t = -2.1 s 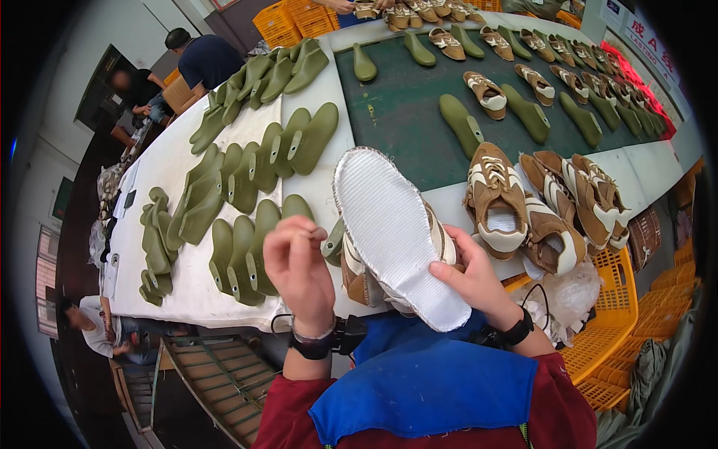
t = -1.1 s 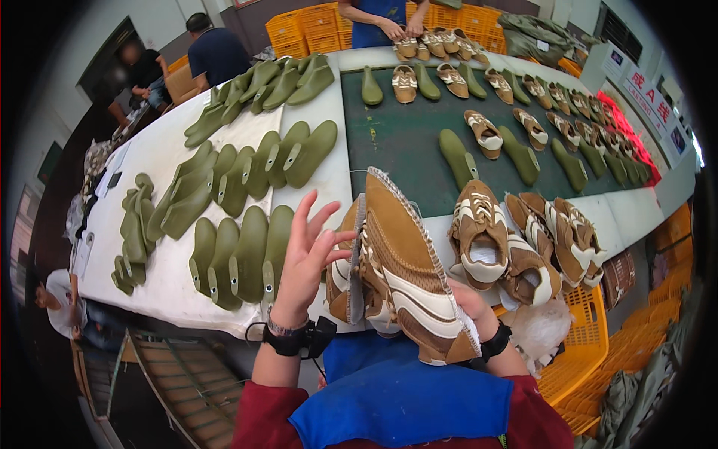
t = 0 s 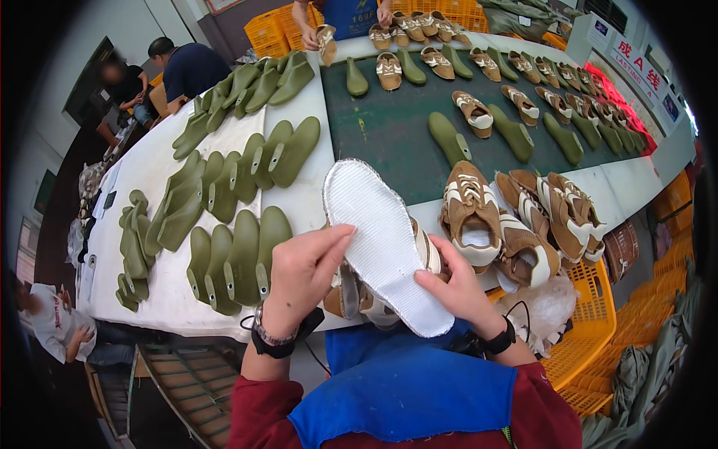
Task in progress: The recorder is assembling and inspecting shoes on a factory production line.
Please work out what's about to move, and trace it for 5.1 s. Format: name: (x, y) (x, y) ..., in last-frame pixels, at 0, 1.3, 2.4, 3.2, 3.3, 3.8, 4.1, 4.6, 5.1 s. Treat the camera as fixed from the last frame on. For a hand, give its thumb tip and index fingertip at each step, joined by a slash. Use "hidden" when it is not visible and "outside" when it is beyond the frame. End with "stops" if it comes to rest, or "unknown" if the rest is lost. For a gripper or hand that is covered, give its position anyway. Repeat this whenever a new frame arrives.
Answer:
brown sneaker upper with white stripes: (385, 247) (389, 234) (398, 233) (404, 231) (404, 230) (401, 236) (411, 246) (409, 245) (415, 247)
left hand: (344, 239)/(350, 230) (357, 242)/(360, 236) (357, 238)/(359, 232) (369, 231)/(377, 231) (379, 244)/(384, 239) (350, 210)/(363, 191) (358, 220)/(376, 205) (369, 214)/(376, 211) (365, 196)/(371, 197)
right hand: (416, 275)/(420, 239) (381, 223)/(369, 231) (397, 226)/(385, 230) (406, 230)/(379, 223) (393, 230)/(369, 223) (391, 223)/(382, 229) (450, 192)/(446, 199) (459, 232)/(456, 241) (469, 235)/(479, 188)

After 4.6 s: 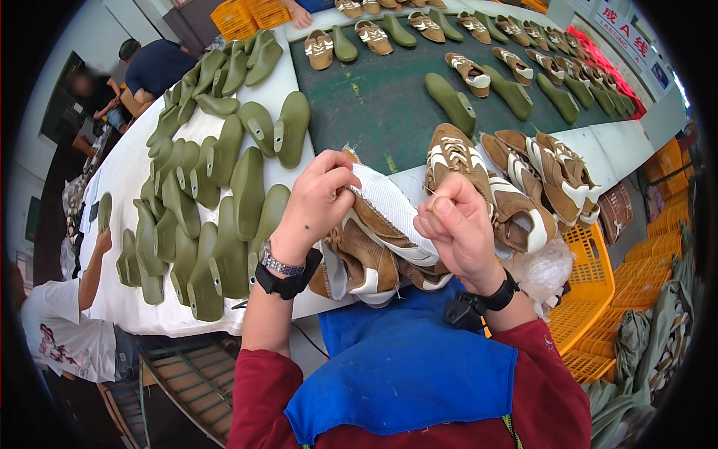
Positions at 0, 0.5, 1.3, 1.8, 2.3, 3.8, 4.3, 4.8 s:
brown sneaker upper with white stripes: (390, 219) (397, 220) (454, 37) (415, 93) (417, 99) (428, 77) stops
green plastic shoe last: (292, 129) (292, 129) (292, 129) (292, 129) (292, 129) (304, 116) (377, 103) (393, 106)
brown sneaker upper with white stripes: (454, 163) (454, 163) (454, 163) (454, 163) (454, 163) (454, 163) (454, 163) (384, 166)
left hand: (346, 188)/(353, 185) (338, 170)/(344, 170) (248, 235)/(247, 214) (245, 275)/(244, 266) (249, 275)/(247, 268) (278, 270)/(260, 251) (274, 269)/(258, 250) (270, 264)/(254, 246)
right hand: (443, 203)/(440, 213) (455, 204)/(463, 151) (503, 42)/(488, 57) (436, 82)/(443, 94) (429, 113)/(433, 104) (311, 123)/(314, 126) (400, 120)/(394, 115) (388, 173)/(406, 174)

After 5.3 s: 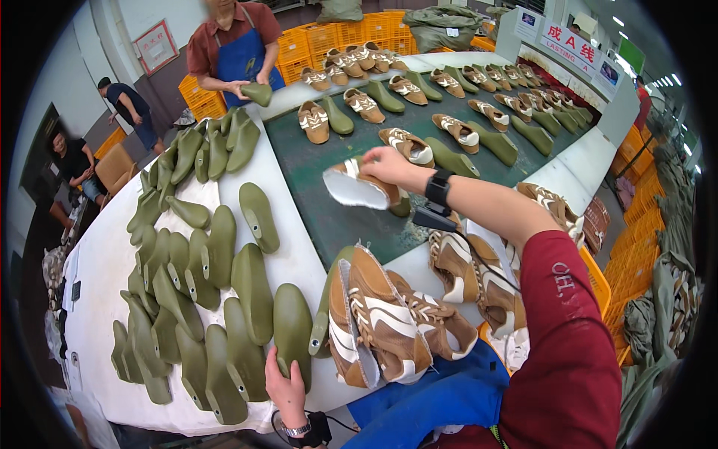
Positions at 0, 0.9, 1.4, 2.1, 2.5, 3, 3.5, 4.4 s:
brown sneaker upper with white stripes: (361, 185) (348, 168) stops
green plastic shoe last: (292, 333) (292, 333) (292, 333) (292, 333) (288, 334) (285, 227) (314, 231) (322, 212)
brown sneaker upper with white stripes: (347, 328) (347, 328) (347, 328) (347, 328) (347, 328) (347, 328) (347, 328) (355, 306)
left hand: (294, 366)/(273, 350) (297, 360)/(274, 345) (296, 361)/(281, 332) (294, 364)/(279, 336) (294, 370)/(272, 341) (279, 231)/(266, 211) (318, 230)/(303, 216) (384, 344)/(349, 317)
right hand: (362, 173)/(362, 167) (374, 188)/(357, 180) (489, 368)/(466, 358) (452, 340)/(445, 327) (422, 364)/(413, 328) (421, 367)/(411, 329) (422, 365)/(409, 319) (425, 317)/(425, 282)

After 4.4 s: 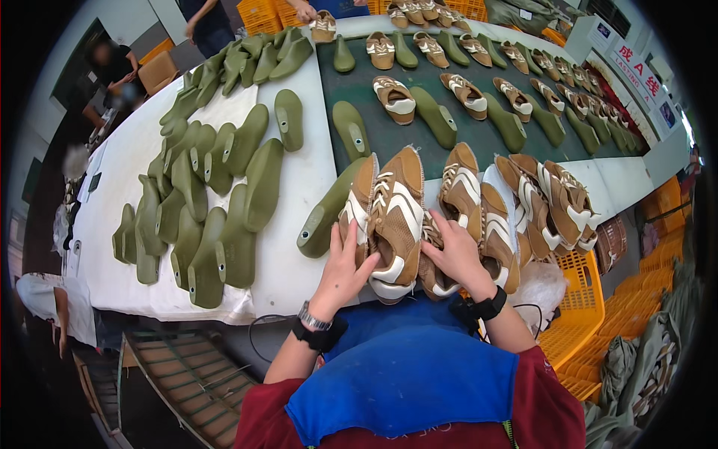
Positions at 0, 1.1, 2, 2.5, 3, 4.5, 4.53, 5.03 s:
green plastic shoe last: (329, 210) (287, 181) (298, 195) stops
brown sneaker upper with white stripes: (358, 208) (341, 196) stops
brown sneaker upper with white stripes: (396, 222) (389, 224) (416, 246) (450, 215) stops
brown sneaker upper with white stripes: hidden hidden (367, 205) (396, 233) (386, 228) hidden hidden (386, 242)
brown sneaker upper with white stripes: (498, 239) (498, 239) (498, 239) (498, 239) (498, 239) (489, 214) stops
left hand: (374, 258)/(349, 221) (303, 217)/(283, 193) (372, 255)/(357, 219) (398, 278)/(400, 243) (416, 278)/(417, 257) unknown
right hand: (423, 248)/(433, 213) (386, 258)/(385, 226) (442, 258)/(441, 232) (465, 223)/(471, 202) (447, 227)/(458, 198) (511, 241)/(515, 231) (507, 242)/(512, 232) (452, 256)/(458, 234)

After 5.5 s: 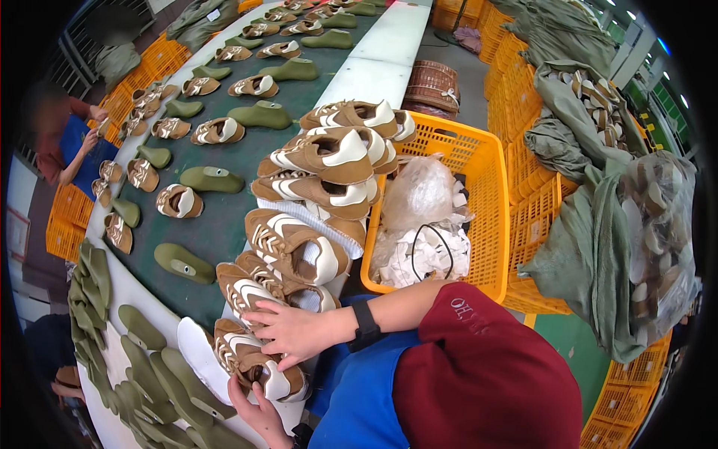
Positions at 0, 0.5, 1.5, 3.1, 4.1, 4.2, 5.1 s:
brown sneaker upper with white stripes: (204, 357) (204, 357) (204, 357) (204, 357) (206, 371) (206, 372) (154, 259)
left hand: (256, 387)/(234, 377) (253, 382)/(236, 378) (260, 382)/(240, 376) (260, 383)/(237, 374) (236, 392)/(238, 386) (230, 394)/(231, 388) (166, 266)/(155, 253)

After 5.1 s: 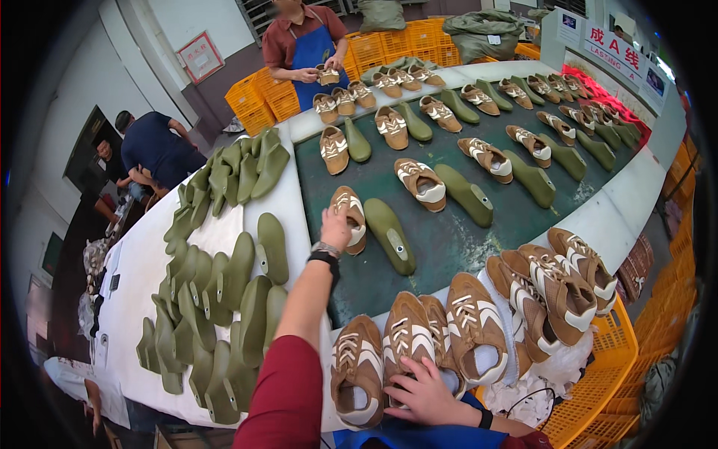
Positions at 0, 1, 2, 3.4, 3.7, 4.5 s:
brown sneaker upper with white stripes: (348, 219) (336, 241) stops
green plastic shoe last: (254, 319) (254, 319) (266, 353) (275, 343) (282, 350) (282, 350)
green plastic shoe last: (239, 373) (239, 373) (239, 373) (239, 373) (239, 373) (258, 358)
green plastic shoe last: (222, 384) (222, 384) (222, 384) (222, 384) (222, 384) (237, 375)
left hand: (347, 228)/(348, 210) (272, 331)/(250, 315) (240, 307)/(234, 303) (315, 369)/(287, 353) (274, 369)/(246, 357) (243, 390)/(235, 387)
right hand: (388, 410)/(391, 390) (393, 395)/(392, 380) stops

